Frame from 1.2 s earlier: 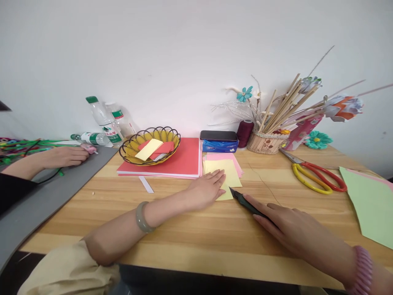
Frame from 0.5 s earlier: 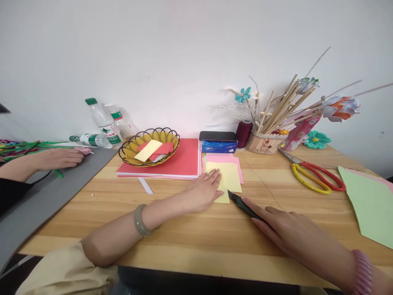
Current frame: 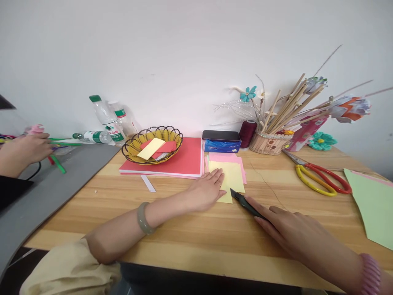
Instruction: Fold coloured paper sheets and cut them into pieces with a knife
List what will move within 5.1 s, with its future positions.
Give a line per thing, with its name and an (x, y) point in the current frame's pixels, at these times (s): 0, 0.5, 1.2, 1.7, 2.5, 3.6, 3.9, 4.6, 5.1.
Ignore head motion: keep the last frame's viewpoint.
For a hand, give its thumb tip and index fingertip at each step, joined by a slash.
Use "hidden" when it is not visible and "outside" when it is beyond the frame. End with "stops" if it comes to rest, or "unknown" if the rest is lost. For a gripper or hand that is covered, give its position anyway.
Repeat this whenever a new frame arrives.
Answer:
black utility knife: (251, 208) (251, 209) (250, 213) (250, 212) (250, 209) (245, 195) (243, 189) (268, 168) (266, 166)
yellow paper sheet: (229, 178) (229, 178) (233, 182) (232, 182) hidden (235, 180) (236, 181) stops
narrow yellow paper piece: hidden hidden hidden hidden hidden hidden hidden (223, 190) (213, 151)
left hand: (226, 191)/(223, 174) (226, 192)/(225, 175) (227, 198)/(230, 181) (227, 199)/(231, 181) unknown
right hand: (260, 218)/(247, 195) (259, 220)/(246, 198) (261, 223)/(247, 200) (264, 224)/(249, 198) (265, 219)/(244, 197) (260, 208)/(245, 187) (258, 200)/(245, 183) (274, 174)/(274, 162) (272, 175)/(272, 163)

